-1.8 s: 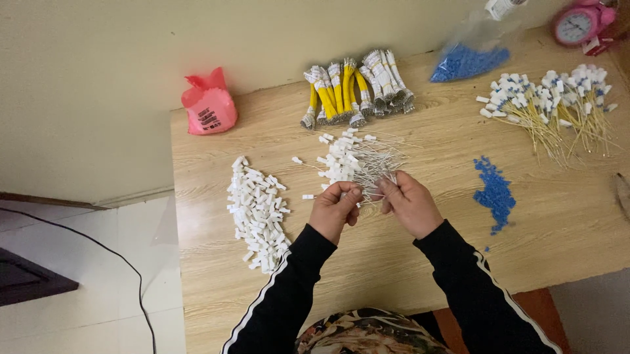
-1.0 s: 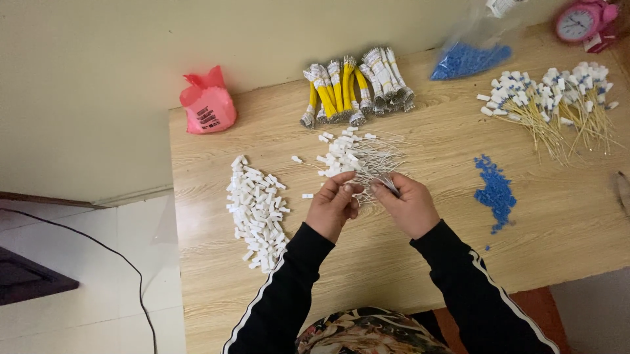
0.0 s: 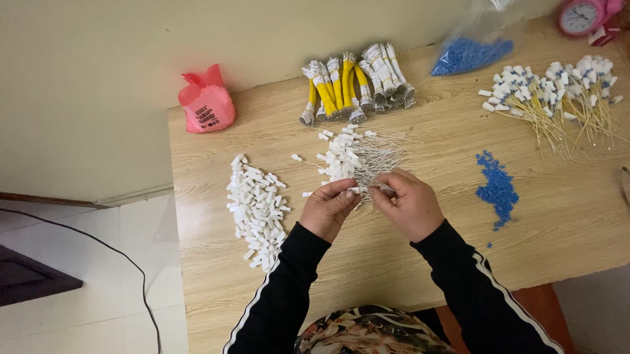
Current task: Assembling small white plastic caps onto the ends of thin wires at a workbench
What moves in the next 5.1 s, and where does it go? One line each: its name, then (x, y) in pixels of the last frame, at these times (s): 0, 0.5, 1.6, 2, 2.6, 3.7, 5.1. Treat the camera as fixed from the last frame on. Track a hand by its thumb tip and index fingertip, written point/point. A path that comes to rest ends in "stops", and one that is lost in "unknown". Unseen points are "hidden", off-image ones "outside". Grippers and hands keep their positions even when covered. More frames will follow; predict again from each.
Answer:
bunch of thin white wires: (387, 190) (382, 192) (427, 158) (410, 175) (399, 178) (396, 174) (385, 182)
left hand: (353, 194)/(352, 182) (353, 193)/(353, 182) (347, 172)/(347, 164) (355, 167)/(361, 160) (368, 170)/(368, 163) (359, 185)/(358, 169) (347, 171)/(356, 179)
right hand: (372, 190)/(374, 184) (371, 195)/(373, 187) (415, 159)/(407, 161) (403, 169)/(396, 179) (386, 179)/(387, 186) (386, 176)/(385, 182) (371, 188)/(378, 184)

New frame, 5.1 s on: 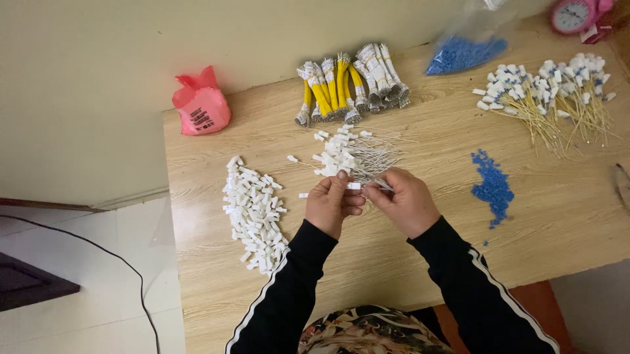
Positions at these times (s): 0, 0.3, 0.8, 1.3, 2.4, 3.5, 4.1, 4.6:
bunch of thin white wires: (381, 183) (380, 183) (383, 176) (441, 159) (378, 186) (383, 185) (378, 189) (380, 184)
left hand: (343, 172)/(352, 180) (342, 170)/(352, 179) (350, 169)/(355, 176) (290, 176)/(291, 169) (354, 183)/(356, 182) (343, 179)/(352, 175) (349, 185)/(353, 182) (355, 181)/(357, 180)
right hand: (367, 189)/(374, 185) (368, 185)/(369, 183) (377, 184)/(377, 186) (432, 158)/(426, 160) (370, 188)/(369, 191) (373, 185)/(371, 185) (368, 189)/(367, 187) (373, 187)/(375, 187)

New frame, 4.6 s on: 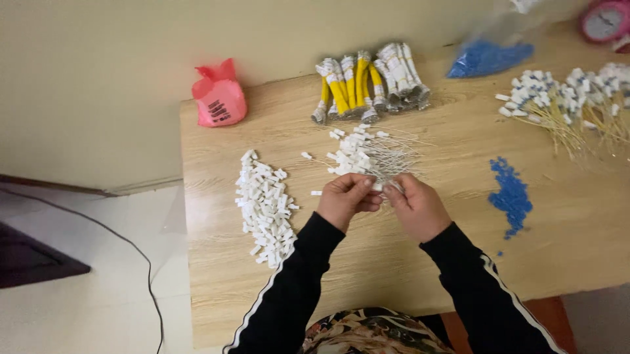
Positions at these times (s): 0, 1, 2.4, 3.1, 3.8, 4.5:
bunch of thin white wires: (396, 186) (415, 174) (404, 179) (396, 186) stops
left hand: (370, 182)/(373, 181) (285, 179)/(284, 176) (369, 186)/(369, 185) (372, 182)/(372, 185) (364, 186)/(369, 180) (363, 189)/(364, 177)
right hand: (389, 188)/(391, 189) (405, 174)/(397, 179) (393, 177)/(389, 189) (385, 188)/(384, 185) (388, 188)/(388, 186) (383, 191)/(389, 188)

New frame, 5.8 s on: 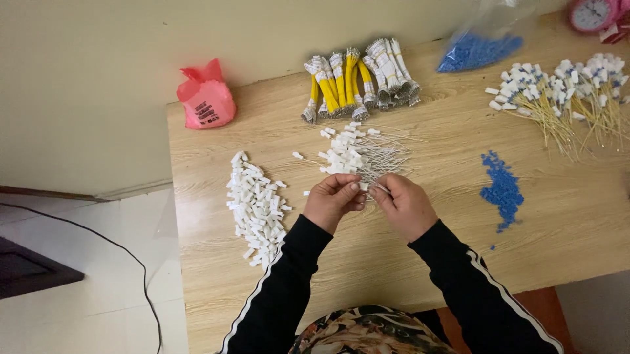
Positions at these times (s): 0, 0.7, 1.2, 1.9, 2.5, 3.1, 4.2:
bunch of thin white wires: (382, 188) (439, 157) (405, 176) (390, 187) stops
left hand: (357, 185)/(358, 179) (326, 174)/(322, 163) (287, 184)/(284, 183) (364, 188)/(365, 181) (356, 188)/(361, 178) (355, 190)/(358, 179) (354, 186)/(353, 175)
right hand: (374, 190)/(376, 189) (433, 160)/(429, 158) (392, 179)/(393, 180) (376, 189)/(374, 184) (379, 191)/(381, 185) stops

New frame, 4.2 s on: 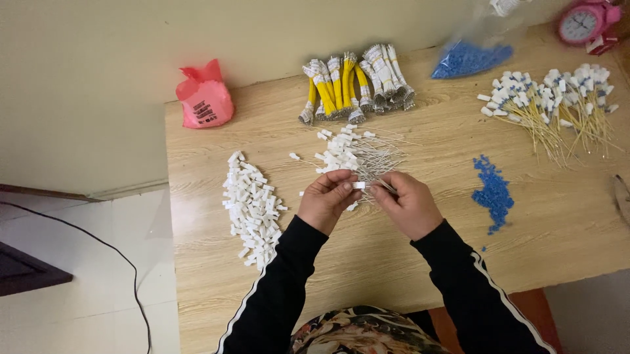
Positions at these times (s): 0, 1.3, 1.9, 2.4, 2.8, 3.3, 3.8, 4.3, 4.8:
bunch of thin white wires: (387, 187) (401, 175) (384, 183) (386, 180) (385, 182) (385, 183) (383, 184) (378, 186) (377, 185)
left hand: (350, 185)/(349, 174) (284, 208)/(280, 201) (355, 187)/(356, 180) (354, 182)/(355, 185) (354, 188)/(355, 177) (345, 187)/(350, 176) (339, 180)/(354, 178) (341, 179)/(355, 182) (344, 177)/(356, 180)
right hand: (375, 189)/(375, 185) (393, 177)/(392, 184) (374, 187)/(376, 195) (376, 180)/(373, 183) (372, 184)/(371, 181) (372, 186)/(373, 183) (368, 188)/(372, 184) stops

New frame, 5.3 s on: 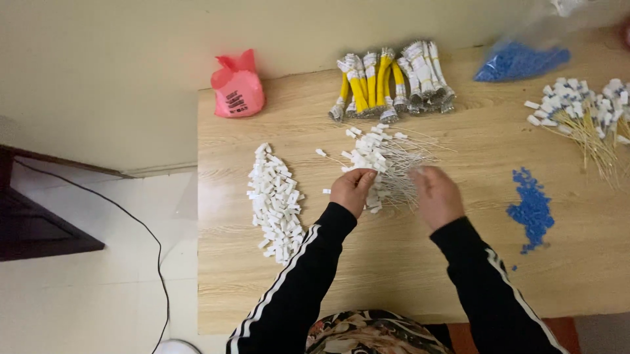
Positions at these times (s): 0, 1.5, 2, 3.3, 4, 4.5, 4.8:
bunch of thin white wires: (421, 178) (410, 195) (411, 192) (405, 200) (404, 197) (442, 168) (415, 190)
small white plastic cap: hidden hidden hidden (379, 193) (385, 192) (353, 179) hidden
left hand: (371, 173)/(373, 174) (359, 191)/(362, 182) (374, 194)/(375, 191) (373, 192)/(373, 181) (378, 191)/(377, 181) (362, 184)/(359, 168) (306, 201)/(301, 190)
right hand: (417, 173)/(415, 172) (401, 196)/(401, 209) (402, 190)/(397, 198) (393, 203)/(396, 199) (394, 197)/(395, 196) (434, 168)/(432, 166) (404, 187)/(404, 189)

